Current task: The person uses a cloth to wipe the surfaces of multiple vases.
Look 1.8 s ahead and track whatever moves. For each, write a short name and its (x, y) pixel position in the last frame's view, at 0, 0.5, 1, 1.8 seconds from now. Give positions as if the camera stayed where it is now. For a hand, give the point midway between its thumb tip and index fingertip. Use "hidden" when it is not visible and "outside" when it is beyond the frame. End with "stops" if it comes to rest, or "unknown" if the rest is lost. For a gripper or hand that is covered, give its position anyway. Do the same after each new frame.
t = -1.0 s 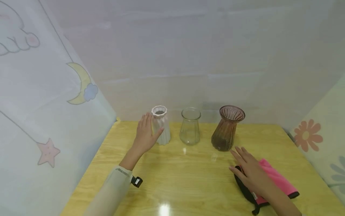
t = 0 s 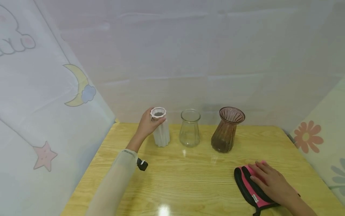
white ribbed vase: (161, 127) (161, 127) (162, 131) (166, 142)
pink cloth with black trim: (260, 188) (260, 186) (259, 189) (248, 177)
left hand: (164, 113) (164, 113) (165, 116) (170, 128)

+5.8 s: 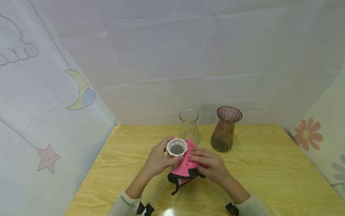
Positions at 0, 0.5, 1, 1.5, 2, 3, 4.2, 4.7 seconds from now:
pink cloth with black trim: (187, 164) (187, 175) (191, 178) (187, 162) (186, 170) (189, 162) (186, 178) (188, 172)
right hand: (195, 163) (195, 173) (197, 174) (195, 160) (195, 168) (197, 161) (193, 176) (195, 170)

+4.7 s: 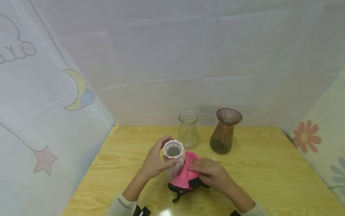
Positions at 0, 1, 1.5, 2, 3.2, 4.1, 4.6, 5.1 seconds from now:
pink cloth with black trim: (188, 174) (183, 174) (186, 181) (186, 166) (184, 182) (183, 167) (183, 176) (186, 182)
right hand: (194, 172) (193, 173) (192, 178) (195, 163) (192, 178) (193, 164) (192, 175) (193, 178)

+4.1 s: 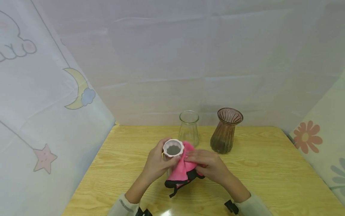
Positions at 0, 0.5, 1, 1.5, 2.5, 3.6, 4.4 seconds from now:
pink cloth with black trim: (184, 166) (184, 176) (187, 182) (186, 165) (184, 182) (182, 166) (182, 180)
right hand: (194, 164) (193, 175) (193, 178) (195, 161) (191, 178) (193, 162) (191, 178)

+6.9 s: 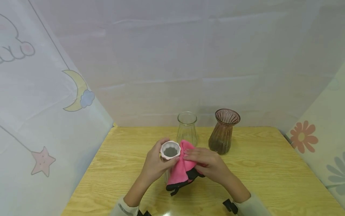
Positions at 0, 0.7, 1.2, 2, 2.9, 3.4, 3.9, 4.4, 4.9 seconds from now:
pink cloth with black trim: (183, 165) (180, 172) (181, 182) (182, 166) (181, 180) (186, 178) (183, 165) (179, 167) (179, 178)
right hand: (193, 162) (191, 169) (189, 179) (192, 163) (190, 178) (194, 175) (192, 162) (189, 166) (189, 175)

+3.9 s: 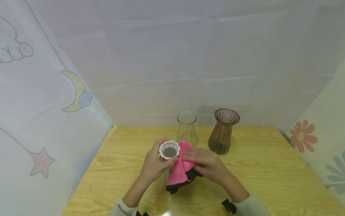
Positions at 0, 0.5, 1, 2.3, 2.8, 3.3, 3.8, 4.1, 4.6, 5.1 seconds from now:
pink cloth with black trim: (182, 165) (178, 167) (178, 178) (179, 167) (178, 178) (183, 178) (182, 165) (179, 167) (179, 178) (184, 178)
right hand: (191, 162) (188, 166) (188, 175) (189, 164) (188, 175) (190, 173) (190, 161) (189, 162) (188, 174) (191, 172)

